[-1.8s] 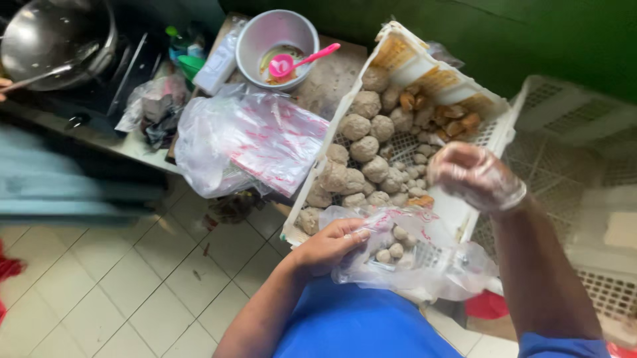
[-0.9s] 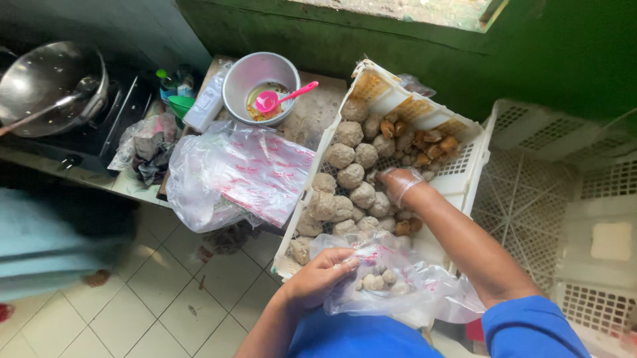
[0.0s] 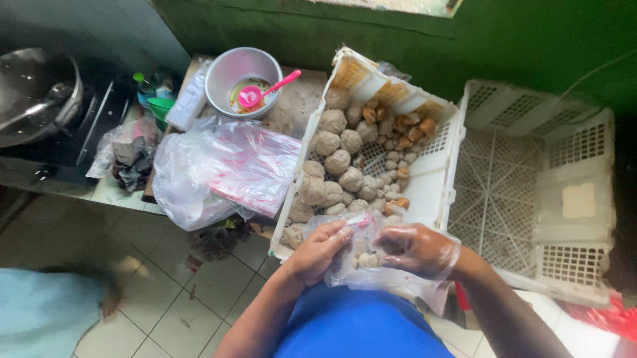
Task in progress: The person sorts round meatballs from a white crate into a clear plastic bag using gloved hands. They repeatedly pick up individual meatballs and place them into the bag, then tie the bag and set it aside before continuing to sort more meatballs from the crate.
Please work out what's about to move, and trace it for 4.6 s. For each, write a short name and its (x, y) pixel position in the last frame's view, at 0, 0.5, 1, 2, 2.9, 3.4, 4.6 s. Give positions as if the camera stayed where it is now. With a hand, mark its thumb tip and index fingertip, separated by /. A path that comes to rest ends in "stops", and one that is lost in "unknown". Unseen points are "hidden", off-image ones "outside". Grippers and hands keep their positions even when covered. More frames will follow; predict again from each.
clear plastic bag of small meatballs: (373, 257) (383, 242) (365, 240) (368, 241) (357, 236) (360, 240) (358, 241)
left hand: (352, 231)/(365, 234) (353, 239)/(366, 238) (343, 230)/(355, 230) (337, 226)/(352, 227) (330, 221)/(346, 216) (333, 228)/(343, 232) (331, 235)/(343, 239)
right hand: (389, 263)/(382, 246) (403, 182)/(405, 183) (375, 172)/(369, 165) (379, 163)/(383, 155) (367, 242)/(356, 223) (374, 168)/(370, 163) (384, 175)/(380, 170)

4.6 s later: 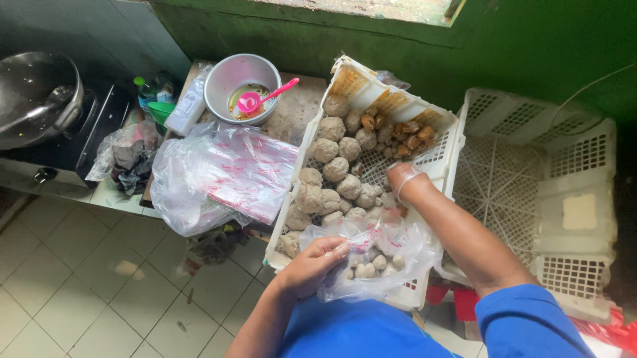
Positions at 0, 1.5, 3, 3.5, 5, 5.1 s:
clear plastic bag of small meatballs: (376, 259) (374, 252) (366, 250) (363, 251) (377, 251) (373, 251)
left hand: (347, 251)/(360, 255) (354, 264)/(367, 266) (343, 248)/(355, 252) (336, 235)/(354, 231) (349, 250)/(364, 250) (348, 248)/(363, 248)
right hand: (398, 185)/(394, 179) (380, 192)/(377, 181) (383, 185)/(381, 185) (388, 228)/(383, 226) (399, 190)/(396, 188) (398, 189)/(396, 185)

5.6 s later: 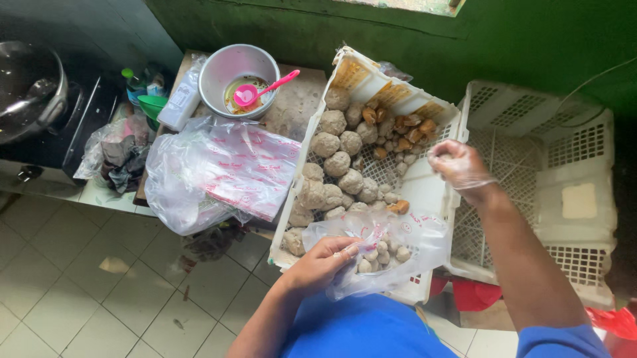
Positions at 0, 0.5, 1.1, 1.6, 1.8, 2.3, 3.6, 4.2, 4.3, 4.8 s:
clear plastic bag of small meatballs: (382, 251) (376, 242) (387, 241) (383, 244) (379, 244) (385, 243) (389, 236) (387, 239) (377, 236) (386, 230)
small grey meatball: hidden hidden hidden hidden hidden hidden hidden (403, 203) (389, 230) hidden
left hand: (357, 250)/(371, 251) (355, 237)/(371, 231) (357, 238)/(373, 230) (357, 235)/(372, 226) (358, 234)/(373, 223) (356, 237)/(372, 228) (355, 224)/(366, 217) stops
right hand: (430, 161)/(431, 160) (400, 230)/(390, 221) (405, 160)/(405, 162) (413, 227)/(406, 228) (405, 243)/(384, 224) (400, 178)/(396, 178) (403, 159)/(400, 158) (407, 217)/(396, 208) (402, 251)/(386, 232) (396, 149)/(392, 143)

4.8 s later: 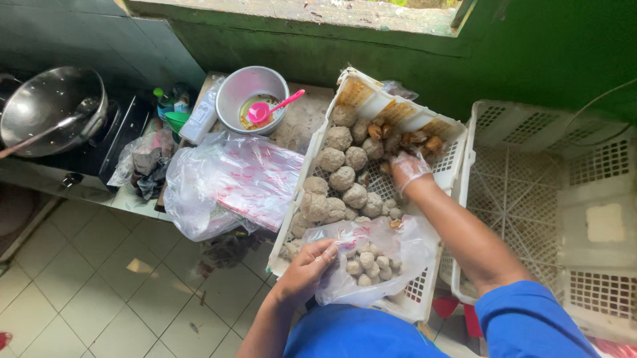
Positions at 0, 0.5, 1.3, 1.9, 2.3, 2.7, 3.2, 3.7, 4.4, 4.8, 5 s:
clear plastic bag of small meatballs: (374, 261) (372, 260) (368, 261) (367, 258) (360, 254) (364, 252) (370, 249) (366, 258) (362, 260) (364, 256) (367, 254)
left hand: (338, 249)/(353, 247) (338, 249)/(353, 247) (335, 248)/(352, 244) (332, 242)/(350, 239) (334, 239)/(351, 235) (335, 238)/(354, 233) (336, 237)/(352, 233) stops
right hand: (397, 173)/(394, 167) (398, 175)/(399, 167) (410, 179)/(408, 175) (411, 182)/(413, 180) (381, 254)/(379, 240) (389, 178)/(388, 157) (392, 163)/(391, 159) (386, 167)/(380, 161) (382, 204)/(378, 184) (385, 195)/(382, 191) (388, 185)/(389, 189)

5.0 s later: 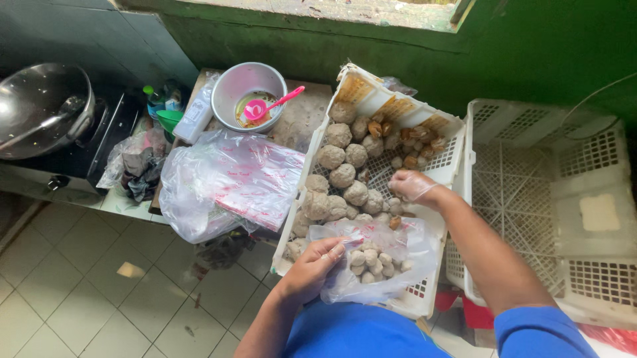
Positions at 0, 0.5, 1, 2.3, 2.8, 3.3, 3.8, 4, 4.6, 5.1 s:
clear plastic bag of small meatballs: (376, 261) (373, 261) (378, 264) (381, 252) (357, 260) (350, 258) (348, 262) (353, 262) (369, 262) (378, 248)
left hand: (344, 250)/(361, 244) (340, 244)/(357, 234) (348, 266)/(363, 267) (346, 244)/(360, 238) (341, 245)/(357, 240) (339, 246)/(355, 241) (334, 250)/(351, 247) (323, 242)/(340, 242) (333, 251)/(349, 252) (346, 238)/(361, 238)
right hand: (391, 185)/(391, 190) (415, 171)/(402, 166) (404, 155)/(404, 144) (412, 171)/(415, 172) (384, 272)/(377, 264) (357, 249)/(355, 243) (370, 247)/(368, 234) (390, 258)/(387, 244) (408, 276)/(395, 270) (404, 162)/(404, 151)

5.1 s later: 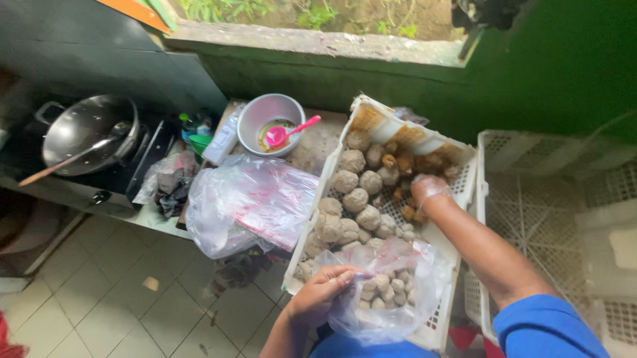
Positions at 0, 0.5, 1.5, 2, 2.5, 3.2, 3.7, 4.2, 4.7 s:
clear plastic bag of small meatballs: (386, 290) (389, 289) (386, 288) (384, 285) (387, 284) (386, 283) (381, 280) stops
left hand: (352, 277)/(369, 278) (355, 275)/(373, 272) (350, 273)/(366, 268) (347, 270)/(365, 264) (347, 268)/(363, 262) stops
right hand: (419, 195)/(420, 184) (428, 196)/(430, 194) (424, 202)/(426, 196) (415, 229)/(415, 229) (415, 205)/(417, 195) (413, 189)/(415, 182) (413, 265)/(401, 253) (413, 178)/(420, 171) (416, 172)/(421, 153)

